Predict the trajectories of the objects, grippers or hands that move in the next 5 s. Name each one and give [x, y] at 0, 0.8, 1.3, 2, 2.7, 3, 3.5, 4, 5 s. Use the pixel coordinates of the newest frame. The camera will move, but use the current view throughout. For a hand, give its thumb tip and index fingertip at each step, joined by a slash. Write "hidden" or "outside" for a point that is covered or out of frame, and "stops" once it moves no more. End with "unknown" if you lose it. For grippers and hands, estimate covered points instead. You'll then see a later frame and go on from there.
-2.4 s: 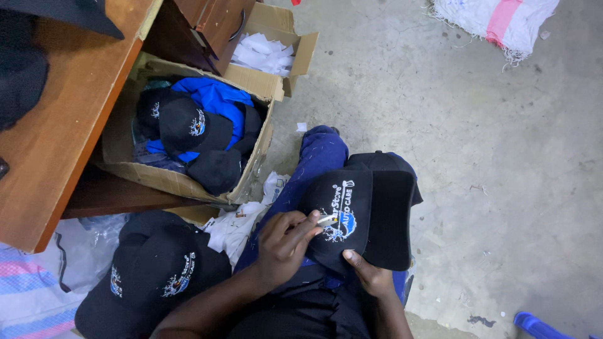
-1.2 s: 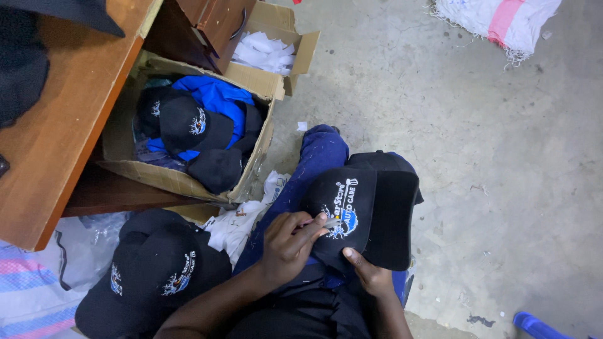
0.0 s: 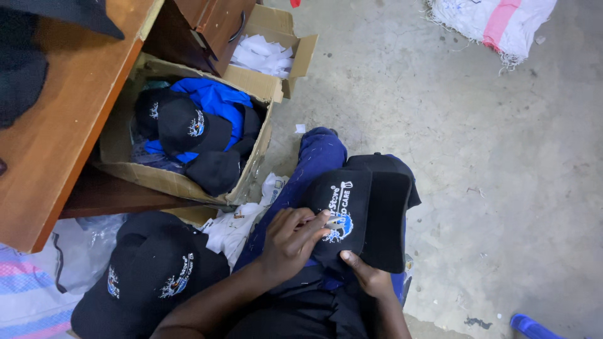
left hand: [328, 232]/[328, 217] [329, 230]/[333, 214] [329, 228]/[333, 214] [337, 223]/[339, 212] [335, 232]/[337, 217] [337, 235]/[341, 224] [335, 233]/[336, 218] [335, 236]/[339, 222] [332, 236]/[337, 224]

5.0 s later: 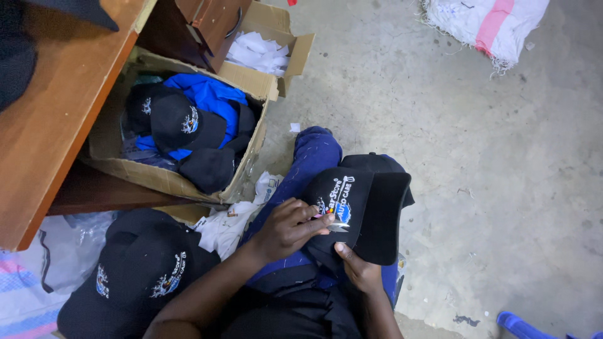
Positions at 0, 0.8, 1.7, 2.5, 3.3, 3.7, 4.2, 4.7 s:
black cap with embroidered logo: [353, 216] [355, 214] [366, 211] [369, 210] [370, 211] [359, 217] [343, 225] [342, 225]
pink thread snips: [327, 223] [332, 215] [342, 234] [337, 229] [329, 224] [321, 227] [306, 221] [305, 223]
left hand: [329, 234]/[334, 222] [333, 224]/[335, 213] [344, 249]/[341, 229] [341, 244]/[337, 228] [332, 235]/[330, 217] [330, 244]/[334, 224] [312, 238]/[319, 221] [309, 235]/[317, 223]
right hand: [339, 246]/[346, 223] [339, 246]/[348, 225] [344, 249]/[347, 226] [341, 246]/[342, 226] [347, 248]/[365, 218] [353, 252]/[362, 225] stops

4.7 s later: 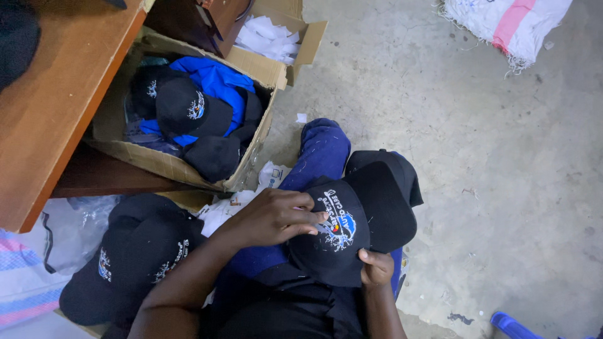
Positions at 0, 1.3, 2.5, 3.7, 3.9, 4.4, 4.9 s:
black cap with embroidered logo: [349, 224] [345, 227] [360, 221] [370, 219] stops
pink thread snips: [315, 223] [317, 226] [335, 240] [321, 238] [321, 237] [323, 239] [330, 237]
left hand: [318, 235]/[327, 223] [323, 243]/[331, 233] [340, 253]/[342, 238] [327, 251]/[335, 233] [326, 250]/[335, 234] [329, 252]/[336, 235] [333, 248]/[339, 232]
right hand: [363, 255]/[368, 221] [362, 256]/[370, 225] [359, 252]/[376, 223] [366, 250]/[381, 219] [365, 250]/[379, 223] [365, 250]/[379, 225] [367, 251]/[385, 224]

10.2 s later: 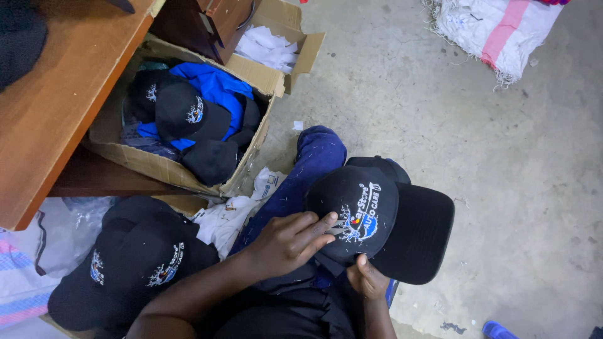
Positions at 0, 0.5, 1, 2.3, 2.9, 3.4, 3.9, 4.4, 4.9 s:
black cap with embroidered logo: [378, 223] [373, 224] [375, 223] [361, 230] [367, 230] [367, 217] [385, 204] [423, 194] [408, 190]
pink thread snips: [331, 231] [330, 229] [329, 228] [325, 232] [323, 227] [316, 230] [360, 244] [380, 212] [379, 209]
left hand: [334, 243]/[337, 220] [332, 246]/[339, 225] [329, 241]/[335, 221] [322, 245]/[330, 232] [322, 241]/[330, 223] [328, 241]/[331, 219] [352, 258]/[367, 239] [323, 256]/[328, 253] [330, 273]/[330, 262]
right hand: [363, 258]/[369, 234] [366, 260]/[371, 237] [366, 261]/[373, 239] [381, 264]/[379, 237] [379, 264]/[373, 241] [352, 255]/[357, 238] [378, 236]/[372, 234] [411, 217]/[411, 207] [406, 208]/[411, 197]

